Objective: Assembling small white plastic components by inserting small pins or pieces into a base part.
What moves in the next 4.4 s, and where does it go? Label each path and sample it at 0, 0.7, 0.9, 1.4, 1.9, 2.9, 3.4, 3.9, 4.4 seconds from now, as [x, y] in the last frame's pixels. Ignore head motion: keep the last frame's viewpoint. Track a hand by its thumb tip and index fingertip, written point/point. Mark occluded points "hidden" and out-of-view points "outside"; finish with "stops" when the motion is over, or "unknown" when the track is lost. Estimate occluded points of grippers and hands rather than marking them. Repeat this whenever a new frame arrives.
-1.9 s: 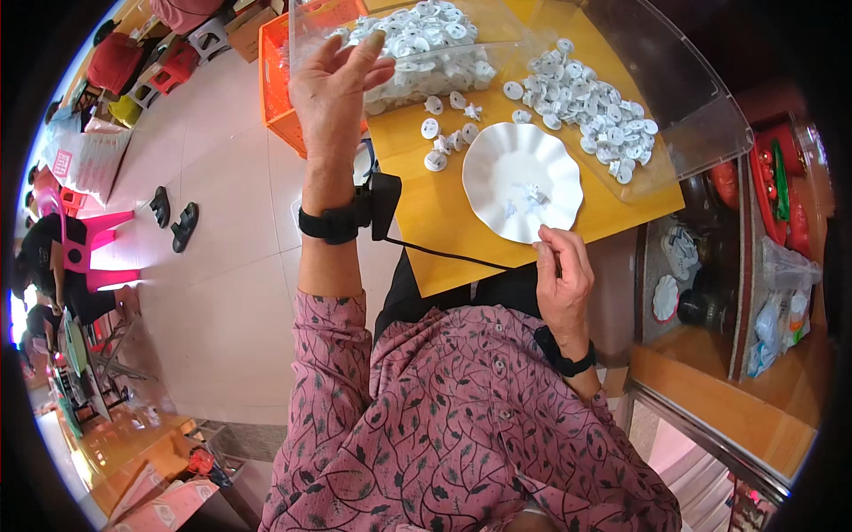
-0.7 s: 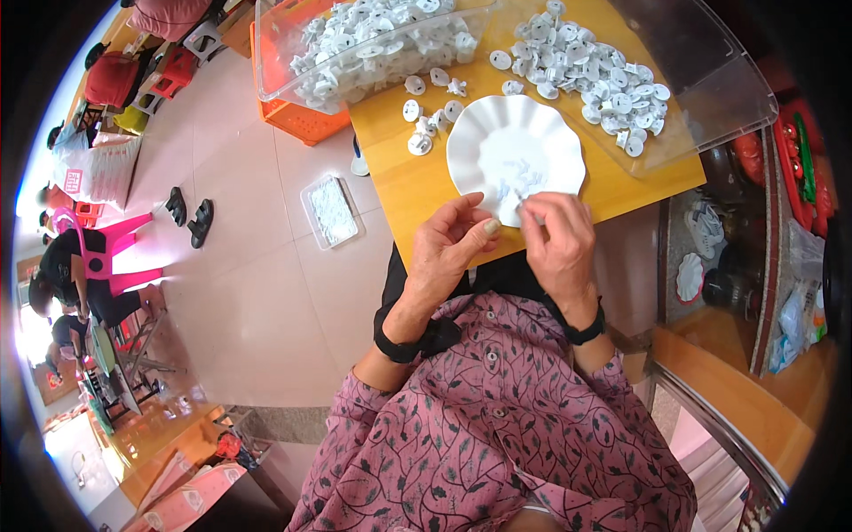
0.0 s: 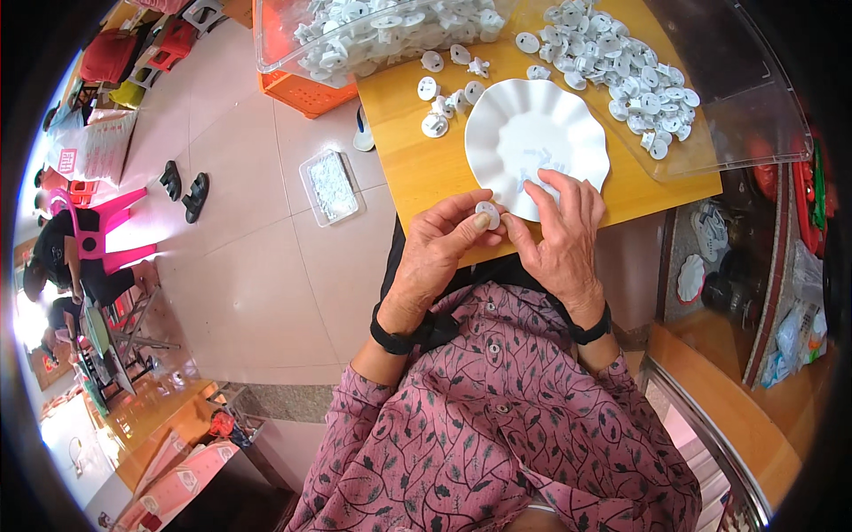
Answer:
white round plastic base: [487, 215] [486, 206] [491, 206] [502, 214] [502, 215] [502, 218] [507, 210] stops
small white plastic pin: hidden hidden hidden [555, 206] [543, 208] [516, 213] [535, 209] [523, 213] [528, 215]
left hand: [481, 216]/[489, 195] [479, 205]/[490, 185] [486, 207]/[496, 186] [496, 213]/[507, 189] [514, 222]/[517, 216] [497, 200]/[508, 212] [501, 211]/[513, 184] [514, 233]/[511, 190] [511, 230]/[502, 184]
right hand: [516, 218]/[533, 187] [536, 224]/[538, 218] [548, 218]/[548, 214] [561, 207]/[562, 189] [538, 221]/[569, 177] [523, 223]/[527, 210] [546, 216]/[547, 214] [537, 217]/[541, 215] [535, 219]/[541, 217]

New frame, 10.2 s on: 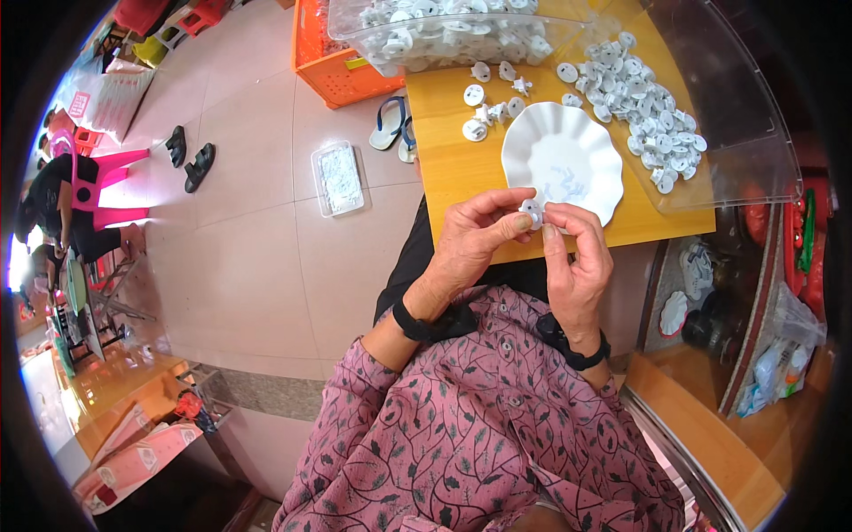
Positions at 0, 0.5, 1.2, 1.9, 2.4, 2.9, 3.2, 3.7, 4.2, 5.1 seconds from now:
white round plastic base: hidden hidden hidden hidden hidden hidden [633, 144] [619, 159] [551, 197] [539, 196]
small white plastic pin: hidden hidden [521, 226] hidden hidden hidden hidden [542, 195] [552, 200] [569, 209]
left hand: [525, 218]/[531, 194] [528, 229]/[534, 202] outside [524, 200]/[518, 190] [531, 203]/[523, 193] [529, 206]/[523, 196] [529, 209]/[524, 201] [533, 201]/[533, 191] [545, 200]/[547, 183] [531, 194]/[543, 176]
right hand: [553, 227]/[554, 215] [546, 228]/[548, 225] [538, 248]/[540, 241] [526, 260]/[527, 233] [533, 267]/[531, 255] [637, 184]/[638, 184] [636, 154]/[638, 150] [637, 166]/[632, 161] [574, 198]/[561, 192] [575, 217]/[575, 208]

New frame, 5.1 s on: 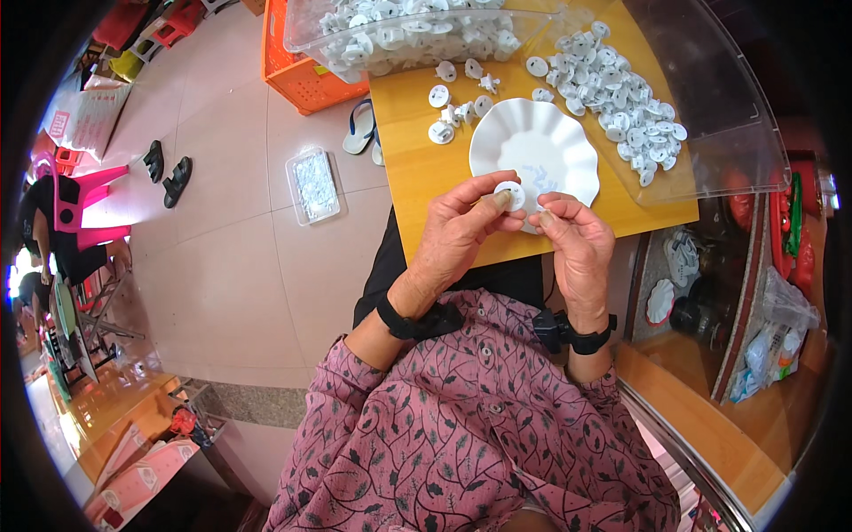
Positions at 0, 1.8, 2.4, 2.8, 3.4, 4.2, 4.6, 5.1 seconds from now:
white round plastic base: [509, 197] [523, 207] stops
left hand: [500, 196]/[513, 176] [503, 209]/[520, 190] [506, 214]/[519, 188] [510, 217]/[520, 189] [514, 222]/[523, 189] [512, 223]/[519, 192] [514, 224]/[520, 193] [514, 229]/[518, 196]
right hand: [548, 216]/[547, 207] [538, 219]/[535, 215] [537, 219]/[537, 215] [537, 220]/[537, 215] [537, 221]/[539, 218] [534, 222]/[541, 219] stops

